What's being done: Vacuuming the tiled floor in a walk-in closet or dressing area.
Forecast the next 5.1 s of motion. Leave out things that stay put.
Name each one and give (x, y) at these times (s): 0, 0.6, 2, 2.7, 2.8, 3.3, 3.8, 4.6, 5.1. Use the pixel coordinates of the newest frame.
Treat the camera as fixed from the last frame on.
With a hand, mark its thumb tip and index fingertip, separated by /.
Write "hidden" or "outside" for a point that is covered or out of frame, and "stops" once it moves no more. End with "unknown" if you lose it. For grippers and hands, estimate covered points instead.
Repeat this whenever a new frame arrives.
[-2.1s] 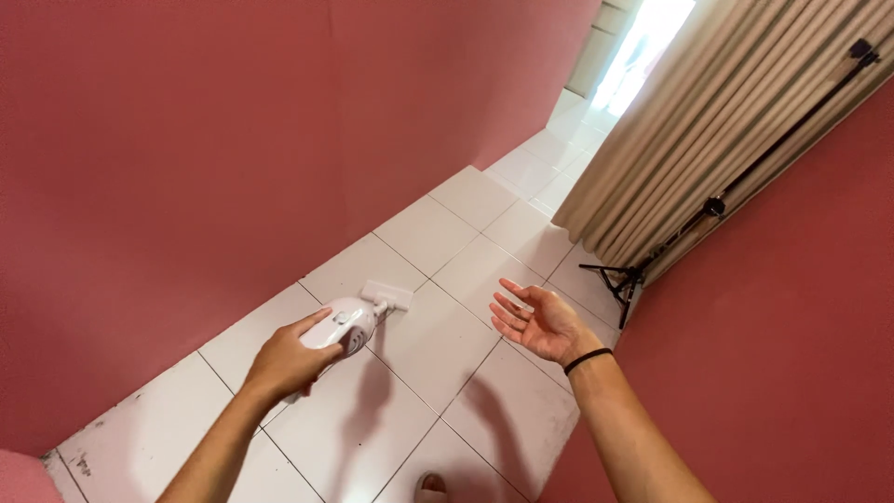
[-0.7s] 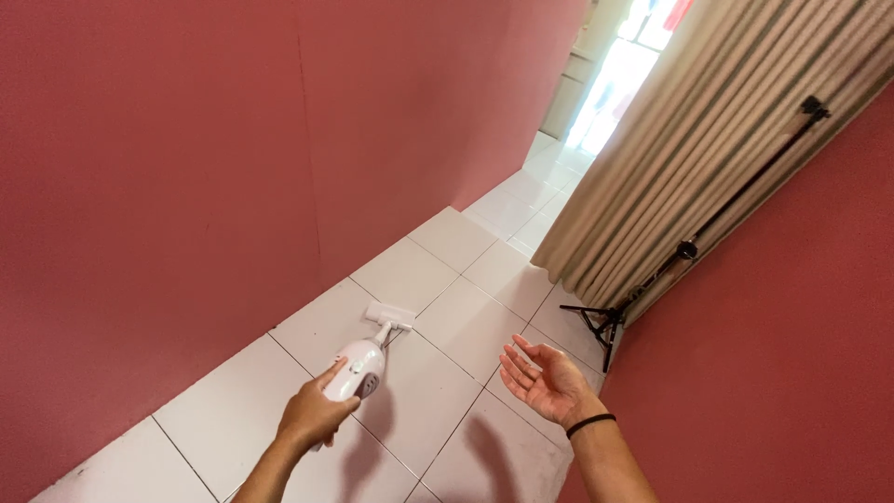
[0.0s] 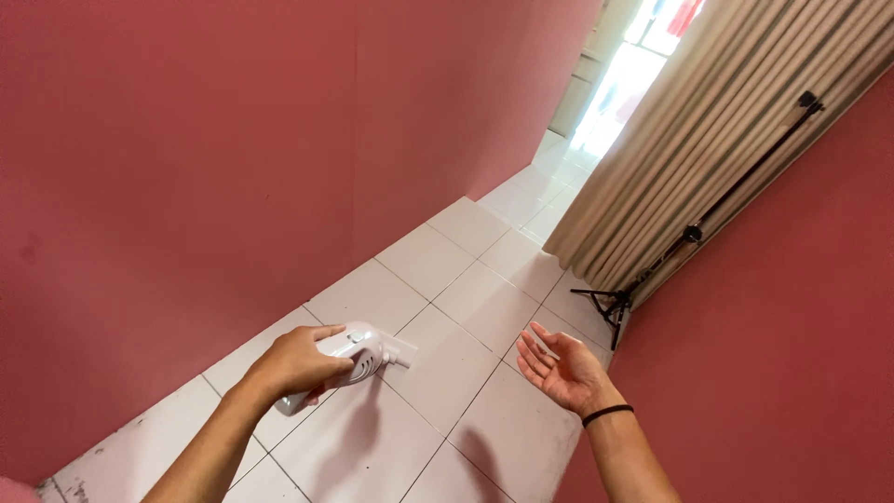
white stick vacuum cleaner: (358, 351) (396, 330) (347, 344) (327, 361) (341, 357) (410, 316) (409, 306) (275, 383) (273, 385)
left hand: (339, 373)/(347, 329) (383, 359)/(380, 319) (316, 368)/(328, 324) (299, 380)/(308, 338) (316, 387)/(323, 341) (402, 350)/(389, 315) (395, 343)/(391, 303) (241, 408)/(257, 364) (240, 400)/(229, 378)
right hand: (545, 336)/(531, 325) (560, 331)/(545, 320) (525, 326)/(506, 320) (512, 348)/(493, 342) (516, 347)/(496, 342) (551, 309)/(533, 307) (554, 311)/(539, 312) (474, 343)/(457, 339) (468, 366)/(451, 360)

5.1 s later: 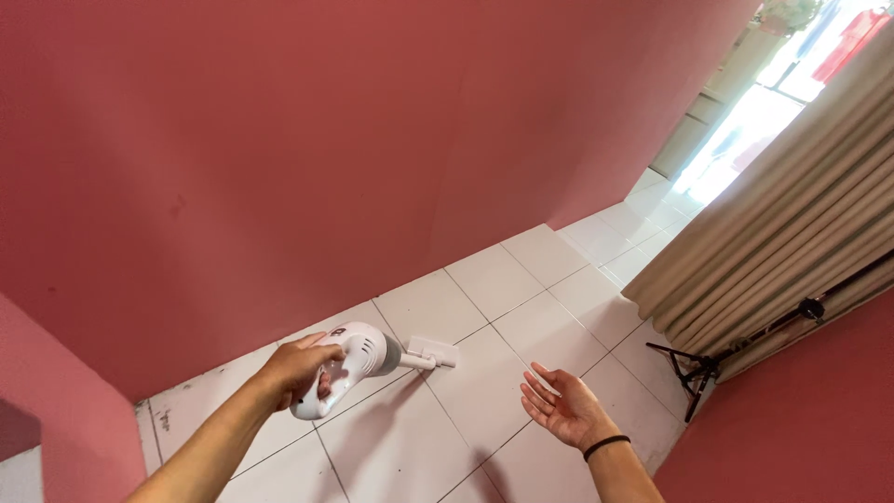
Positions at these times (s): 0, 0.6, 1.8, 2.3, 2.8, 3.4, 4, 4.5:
white stick vacuum cleaner: (363, 351) (446, 304) (402, 318) (331, 337) (416, 345) (468, 341) (476, 315) (421, 317)
left hand: (336, 355)/(327, 336) (439, 329)/(422, 299) (365, 353)/(399, 319) (312, 345)/(322, 323) (447, 348)/(415, 349) (418, 334)/(428, 337) (334, 340)/(337, 348) (293, 362)/(302, 366)
right hand: (548, 376)/(530, 367) (594, 329)/(572, 326) (570, 322)/(547, 320) (504, 351)/(486, 346) (437, 333)/(426, 357) (478, 356)/(493, 339) (494, 317)/(501, 324) (426, 323)/(440, 332)

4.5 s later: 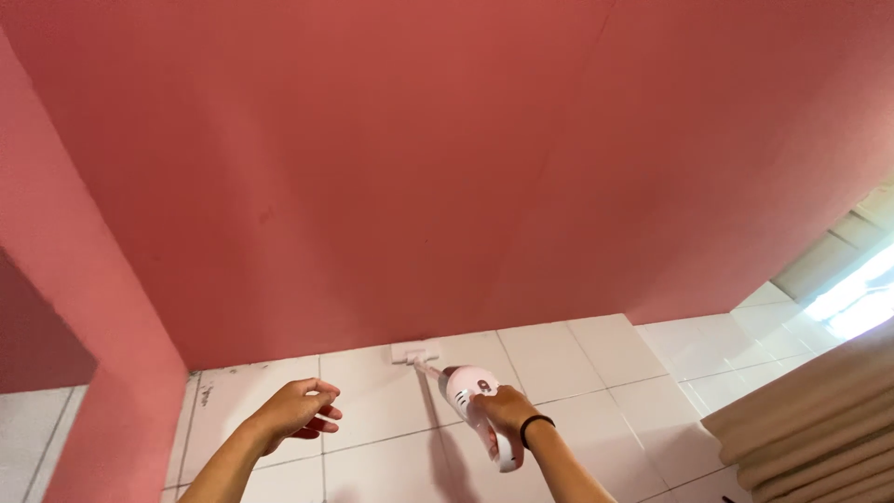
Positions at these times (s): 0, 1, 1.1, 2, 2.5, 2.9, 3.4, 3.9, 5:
white stick vacuum cleaner: (469, 390) (544, 494) (544, 492) (475, 406) (469, 421) (484, 479) (462, 469) (419, 428) (446, 464)
left hand: (329, 394)/(337, 400) (328, 390)/(343, 386) (323, 391)/(336, 389) (294, 416)/(307, 407) (298, 420)/(314, 410) (283, 409)/(302, 402) (259, 402)/(282, 395) (206, 412)/(231, 398) (256, 416)/(280, 397)
right hand: (472, 400)/(485, 414) outside outside/(585, 473) (485, 430)/(500, 428) (478, 443)/(491, 442) outside/(525, 499) outside/(487, 474) (418, 456)/(445, 441) (472, 480)/(489, 470)

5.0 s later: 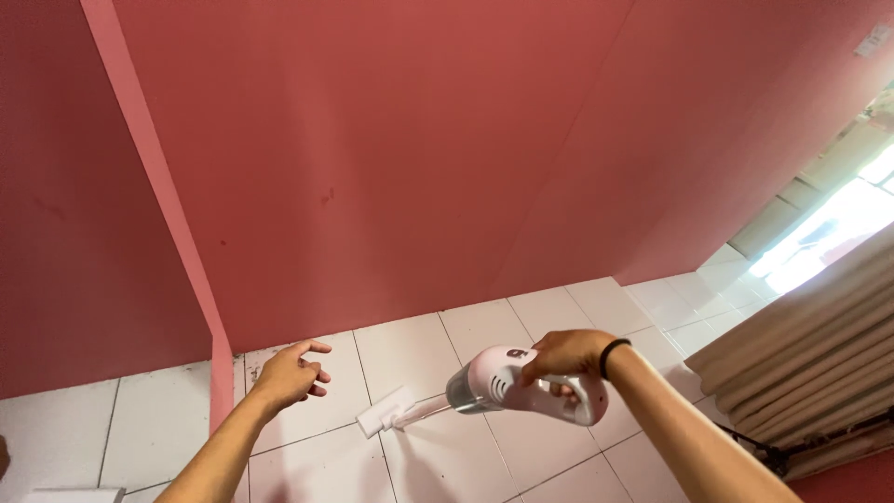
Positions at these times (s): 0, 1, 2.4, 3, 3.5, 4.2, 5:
white stick vacuum cleaner: (497, 379) (387, 374) (416, 353) (435, 357) (406, 375) (355, 393) (445, 350)
left hand: (312, 366)/(327, 350) (250, 388)/(266, 369) (223, 445)/(220, 414) (203, 457)/(203, 424) (181, 471)/(186, 439) (155, 472)/(158, 437) (240, 385)/(281, 391)
right hand: (526, 383)/(531, 381) (389, 388)/(403, 391) (447, 374)/(436, 331) (487, 366)/(449, 326) (464, 381)/(417, 345) (411, 400)/(365, 365) (472, 355)/(463, 360)

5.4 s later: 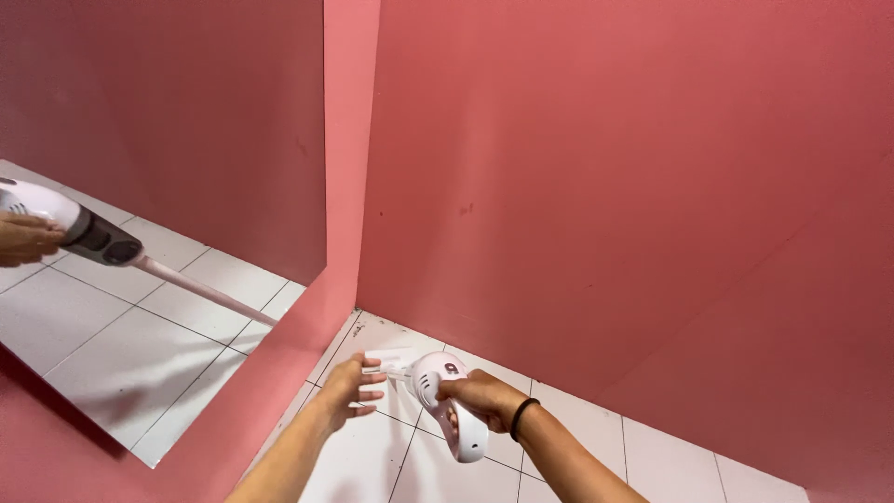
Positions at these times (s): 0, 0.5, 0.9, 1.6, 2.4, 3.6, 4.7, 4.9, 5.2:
white stick vacuum cleaner: (437, 383) (401, 357) (385, 337) (391, 340) (494, 383) (493, 393) (595, 425) (586, 423) (542, 414)
left hand: (362, 357)/(379, 363) (363, 347)/(383, 365) (384, 338)/(385, 350) (382, 344)/(383, 355) (362, 330)/(361, 322) (322, 344)/(331, 324) (369, 389)/(375, 369) (361, 399)/(368, 380) (331, 409)/(335, 386)
right hand: (441, 395)/(445, 402) (399, 360)/(403, 372) (382, 337)/(384, 350) (387, 346)/(390, 361) (542, 412)/(517, 360) (540, 422)/(523, 370) (646, 438)/(620, 393) (637, 449)/(610, 395) (588, 444)/(562, 390)

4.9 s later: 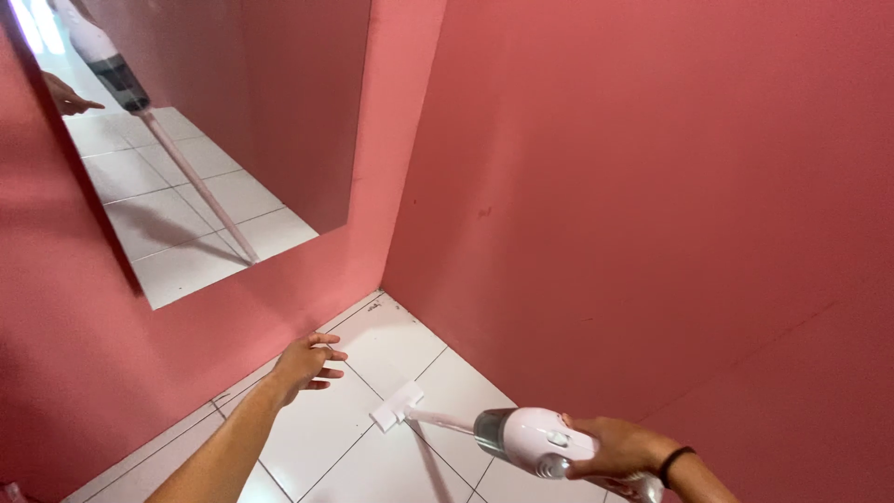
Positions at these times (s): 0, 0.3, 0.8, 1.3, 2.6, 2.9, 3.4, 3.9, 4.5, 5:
white stick vacuum cleaner: (527, 439) (486, 418) (423, 393) (377, 369) (457, 409) (426, 388) (376, 361) (376, 357) (463, 402) (483, 421)
left hand: (323, 355)/(337, 341) (293, 355)/(305, 338) (236, 346)/(260, 325) (218, 309)/(243, 292) (302, 288)/(311, 285) (273, 303)/(283, 300) (232, 307)/(244, 303) (229, 324)/(241, 314) (301, 323)/(309, 318) (319, 316)/(328, 311)
right hand: (566, 477)/(563, 420) (519, 457)/(515, 401) (442, 430)/(455, 375) (387, 404)/(409, 353) (483, 443)/(489, 388) (450, 421)/(461, 369) (389, 388)/(412, 342) (391, 389)/(410, 340) (490, 430)/(494, 376) (515, 457)/(512, 395)

